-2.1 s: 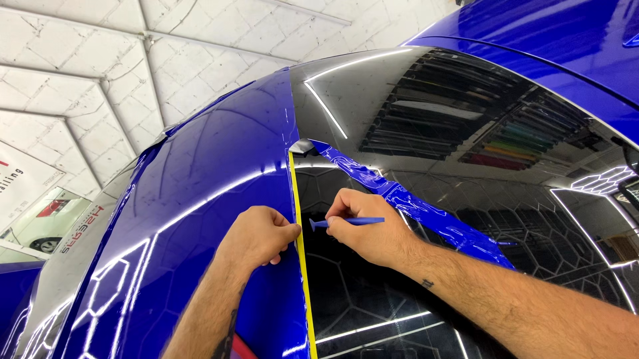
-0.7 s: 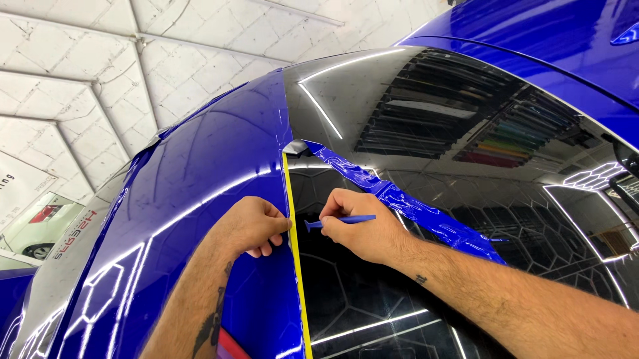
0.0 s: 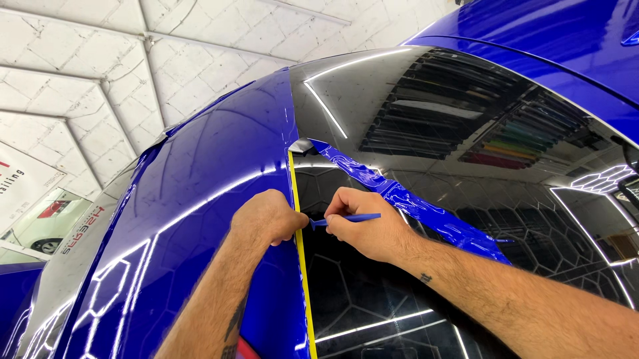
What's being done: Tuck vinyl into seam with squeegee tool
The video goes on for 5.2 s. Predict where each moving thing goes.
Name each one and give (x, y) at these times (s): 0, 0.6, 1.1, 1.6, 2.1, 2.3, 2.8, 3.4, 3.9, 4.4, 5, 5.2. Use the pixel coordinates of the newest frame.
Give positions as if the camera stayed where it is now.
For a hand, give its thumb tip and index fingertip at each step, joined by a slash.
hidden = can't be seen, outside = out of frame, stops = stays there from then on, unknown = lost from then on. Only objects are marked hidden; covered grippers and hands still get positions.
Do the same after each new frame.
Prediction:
left hand: (307, 219)/(288, 229) (295, 227)/(289, 237) (293, 218)/(290, 229) (303, 211)/(289, 219) (295, 214)/(290, 221) (302, 211)/(288, 226) (293, 211)/(287, 225) (300, 196)/(284, 203) (292, 206)/(285, 211) (286, 205)/(291, 200) (294, 196)/(285, 201) (291, 189)/(282, 183)

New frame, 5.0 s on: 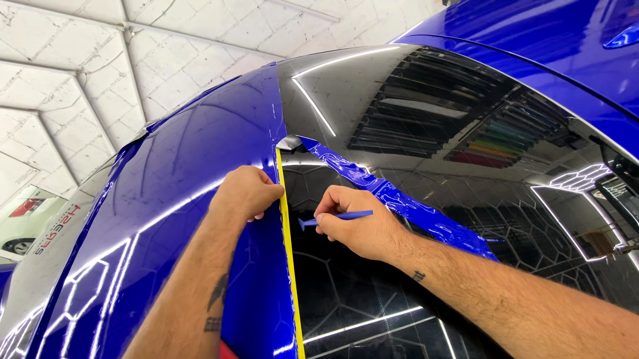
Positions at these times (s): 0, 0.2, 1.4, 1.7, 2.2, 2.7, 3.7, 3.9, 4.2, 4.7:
blue plastic tucking squeegee: (336, 217) (338, 218) (336, 217) (335, 218) (340, 215) (354, 223) (303, 197) (303, 193) (302, 191) (306, 178)
left hand: (284, 195)/(275, 199) (281, 187)/(271, 181) (279, 197)/(268, 208) (284, 185)/(269, 196) (281, 182)/(271, 190) (268, 174)/(260, 180) (256, 190)/(265, 180) (259, 190)/(264, 178) (256, 191)/(267, 181) (257, 189)/(265, 186)
right hand: (322, 222)/(320, 224) (323, 222)/(321, 224) (322, 221)/(319, 224) (320, 220)/(317, 224) (324, 218)/(320, 218) (334, 224)/(330, 229) (289, 198)/(292, 201) (289, 193)/(292, 198) (290, 191)/(291, 193) (294, 176)/(295, 183)

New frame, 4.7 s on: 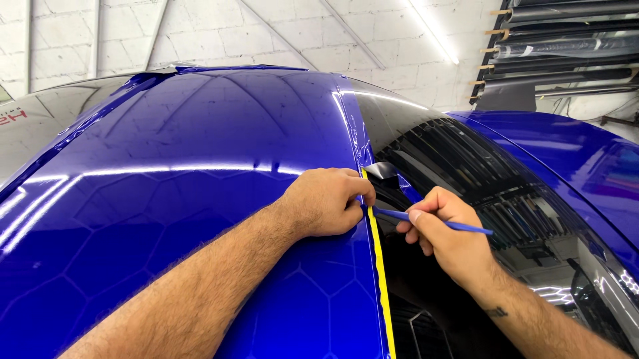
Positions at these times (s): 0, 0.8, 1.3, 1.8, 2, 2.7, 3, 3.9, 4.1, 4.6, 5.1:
blue plastic tucking squeegee: (429, 220) (422, 218) (419, 221) (420, 207) (418, 207) (444, 203) (435, 205) (409, 200) (435, 189) (441, 188) (446, 180)
left hand: (357, 205)/(365, 206) (356, 209)/(363, 209) (355, 211)/(368, 206) (355, 201)/(361, 196) (353, 203)/(366, 200) (352, 199)/(378, 198) (349, 201)/(365, 197) (352, 196)/(357, 189) (359, 189)/(356, 189) (373, 186)/(359, 177) (376, 175)/(354, 171)
right hand: (414, 212)/(409, 219) (404, 210)/(398, 215) (403, 215)/(397, 216) (402, 200)/(399, 205) (402, 200)/(397, 204) (428, 195)/(424, 195) (418, 197)/(413, 199) (393, 191)/(389, 194) (422, 181)/(417, 182) (431, 180)/(427, 177) (435, 173)/(431, 170)

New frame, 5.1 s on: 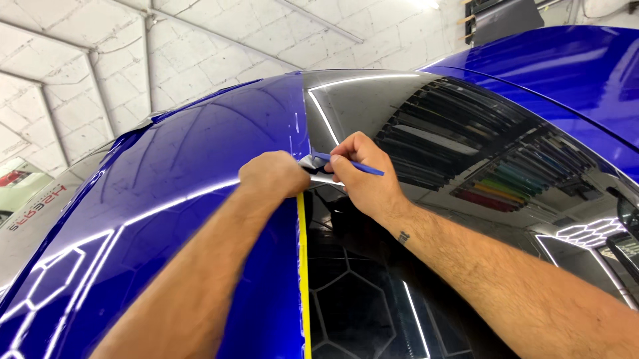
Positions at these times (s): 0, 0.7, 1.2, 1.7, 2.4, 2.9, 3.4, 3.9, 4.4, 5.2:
blue plastic tucking squeegee: (348, 164) (350, 163) (347, 162) (347, 164) (348, 164) (346, 164) (347, 161) (347, 162) (335, 150) (346, 133)
left hand: (299, 174)/(286, 175) (304, 178)/(289, 184) (299, 177)/(285, 180) (298, 177)/(282, 178) (295, 171)/(279, 175) (304, 164)/(284, 171) (289, 161)/(281, 169) (297, 167)/(280, 181) (296, 173)/(285, 182) (290, 169)/(282, 177)
right hand: (335, 160)/(333, 158) (338, 160)/(335, 159) (334, 159)/(332, 157) (334, 163)/(331, 160) (336, 161)/(332, 159) (333, 163)/(330, 160) (335, 160)/(333, 158) (335, 158)/(331, 157) (319, 173)/(325, 150) (322, 149)/(332, 134)

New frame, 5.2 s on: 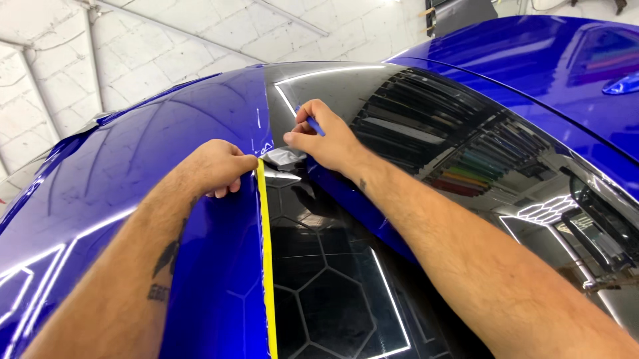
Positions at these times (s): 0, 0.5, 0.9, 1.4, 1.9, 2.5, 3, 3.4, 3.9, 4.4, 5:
blue plastic tucking squeegee: (312, 123) (324, 113) (324, 114) (325, 117) (325, 117) (326, 117) (326, 117) (324, 107) (284, 127) (277, 179) (270, 173)
left hand: (254, 165)/(246, 173) (263, 157)/(245, 154) (253, 163)/(247, 167) (264, 159)/(244, 171) (267, 160)/(245, 164) (265, 155)/(241, 157) (250, 160)/(240, 164) (239, 165)/(240, 165) (232, 204)/(237, 189) (227, 208)/(246, 200) (226, 210)/(250, 187)
right hand: (288, 141)/(297, 125) (305, 124)/(311, 115) (306, 124)/(311, 115) (309, 124)/(312, 116) (308, 124)/(311, 117) (309, 124)/(312, 117) (311, 125)/(313, 117) (315, 110)/(311, 101) (252, 128)/(264, 132) (254, 180)/(257, 184) (247, 176)/(263, 182)

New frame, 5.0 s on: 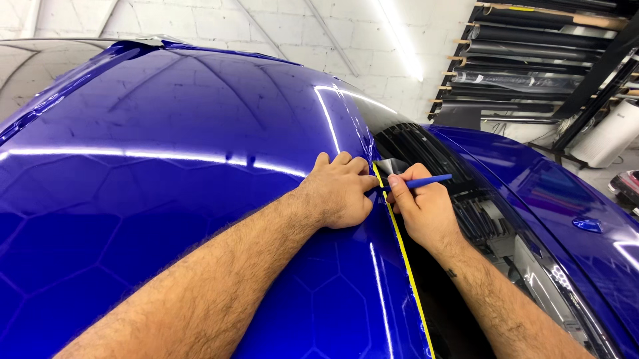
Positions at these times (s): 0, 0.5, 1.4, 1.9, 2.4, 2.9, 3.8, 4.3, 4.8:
blue plastic tucking squeegee: (413, 183) (408, 181) (406, 177) (422, 171) (401, 172) (396, 170) (426, 165) (417, 170) (404, 183)
left hand: (363, 197)/(374, 186) (363, 199)/(370, 187) (360, 196)/(373, 180) (362, 194)/(372, 160) (358, 194)/(368, 161) (357, 195)/(368, 160) (359, 193)/(368, 161) (357, 198)/(369, 186) (357, 200)/(373, 189)
right hand: (392, 177)/(394, 187) (385, 176)/(391, 188) (383, 171)/(388, 182) (403, 163)/(401, 175) (380, 164)/(383, 174) (378, 162)/(382, 173) (407, 155)/(400, 169) (394, 162)/(392, 179) (387, 176)/(390, 191)

